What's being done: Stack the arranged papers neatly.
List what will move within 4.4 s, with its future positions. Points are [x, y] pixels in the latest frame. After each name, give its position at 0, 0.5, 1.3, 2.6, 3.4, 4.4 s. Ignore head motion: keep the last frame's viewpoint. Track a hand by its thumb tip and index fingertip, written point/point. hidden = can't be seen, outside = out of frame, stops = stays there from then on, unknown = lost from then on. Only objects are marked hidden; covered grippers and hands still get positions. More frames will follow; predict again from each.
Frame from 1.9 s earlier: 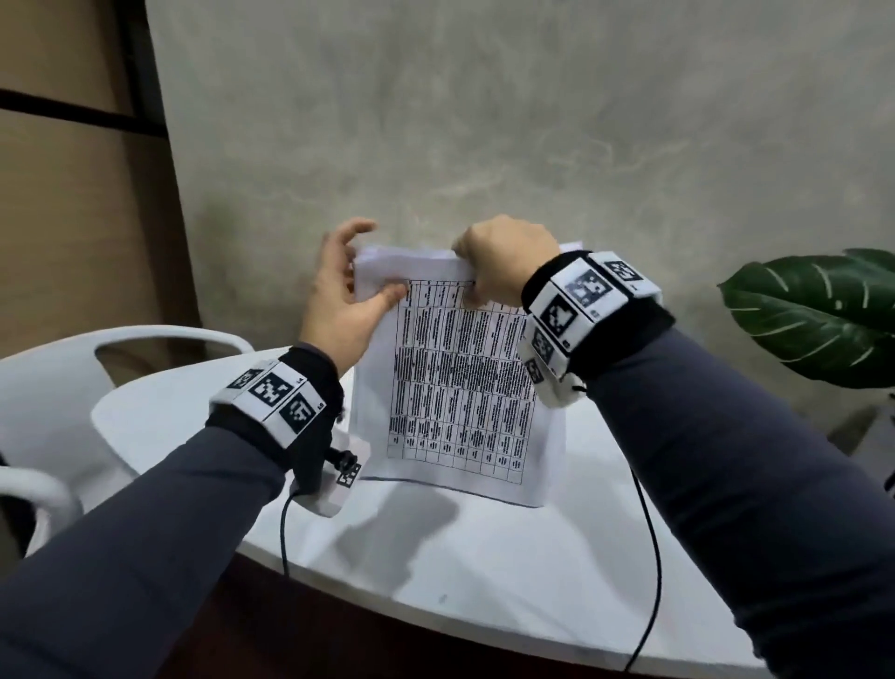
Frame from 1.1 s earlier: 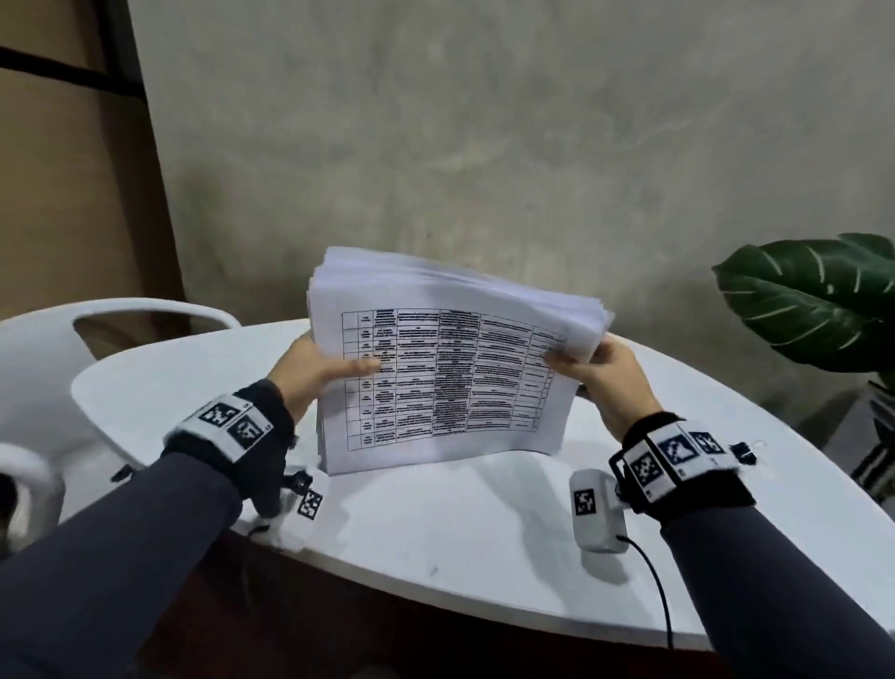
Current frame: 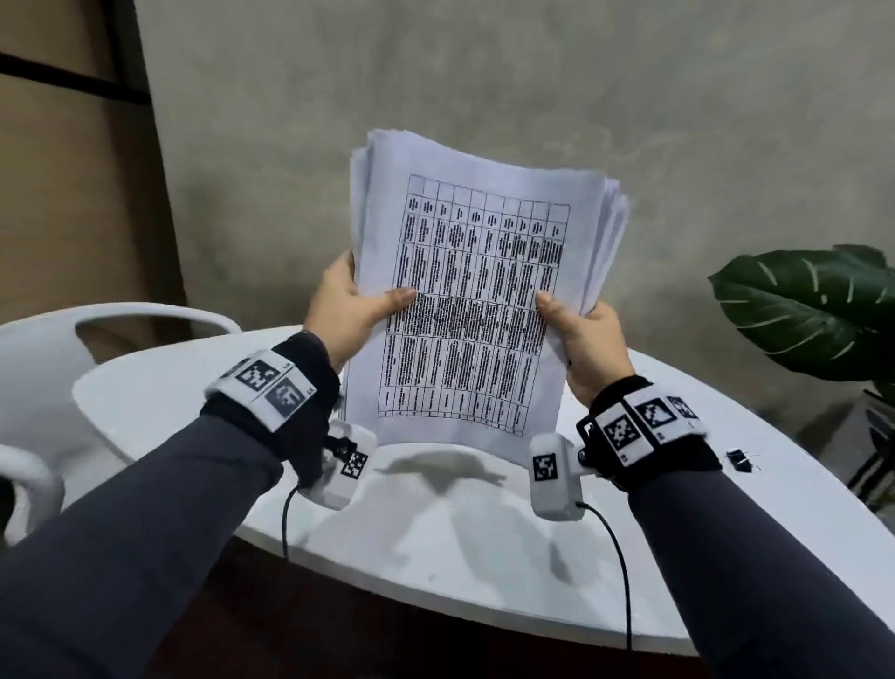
stack of printed papers: [473, 297] [452, 347] [451, 357] [468, 308] [454, 384] [453, 355]
left hand: [415, 296]/[389, 261] [396, 217]/[354, 206] [362, 203]/[352, 227] [378, 312]/[360, 283] [402, 359]/[397, 339] [414, 354]/[392, 332]
right hand: [530, 284]/[547, 298] [553, 213]/[598, 211] [572, 193]/[590, 188] [551, 317]/[564, 300] [505, 316]/[574, 202] [488, 383]/[500, 383]

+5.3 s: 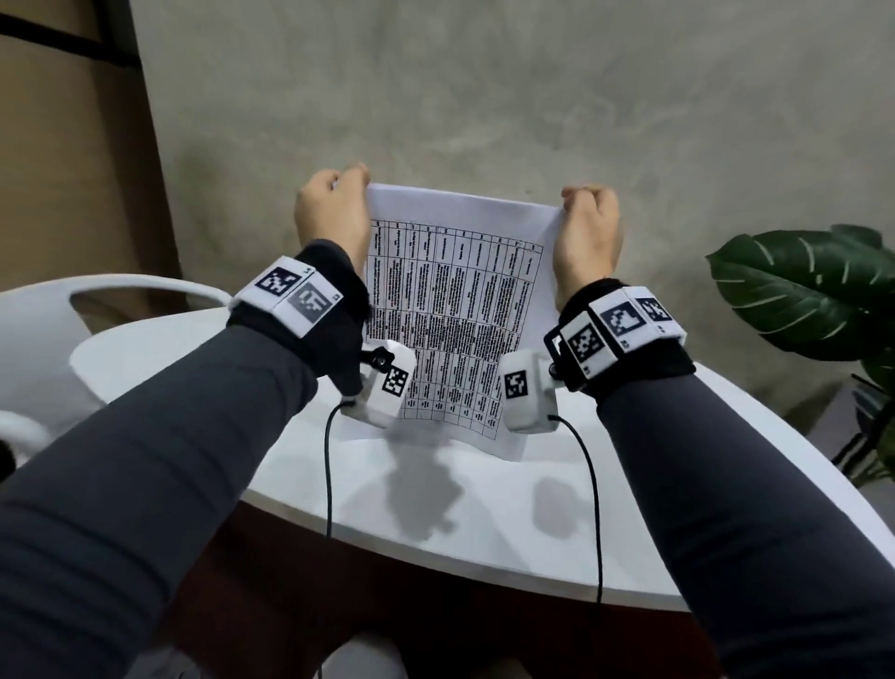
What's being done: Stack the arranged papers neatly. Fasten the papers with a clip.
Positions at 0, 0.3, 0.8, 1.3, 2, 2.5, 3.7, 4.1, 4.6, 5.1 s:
stack of printed papers: [450, 322] [453, 322] [461, 292] [466, 317] [486, 299] [440, 313] [401, 327] [410, 305] [438, 340] [483, 289]
black binder clip: [728, 433] [728, 433] [728, 433] [728, 433] [649, 334] [590, 259] [470, 156] [453, 121] [495, 183] [485, 189]
left hand: [363, 168]/[353, 198] [417, 232]/[375, 228] [416, 278]/[396, 252] [425, 325]/[400, 333] [459, 309]/[445, 299] [409, 323]/[390, 311] [355, 332]/[341, 329] [370, 315]/[361, 292] [398, 337]/[392, 319] [440, 310]/[428, 292]
right hand: [573, 193]/[560, 188] [501, 267]/[534, 251] [502, 274]/[520, 281] [530, 305]/[527, 313] [705, 425]/[713, 427] [591, 252]/[606, 259] [447, 187]/[457, 164] [435, 167]/[470, 162] [473, 220]/[450, 162] [559, 296]/[544, 314]

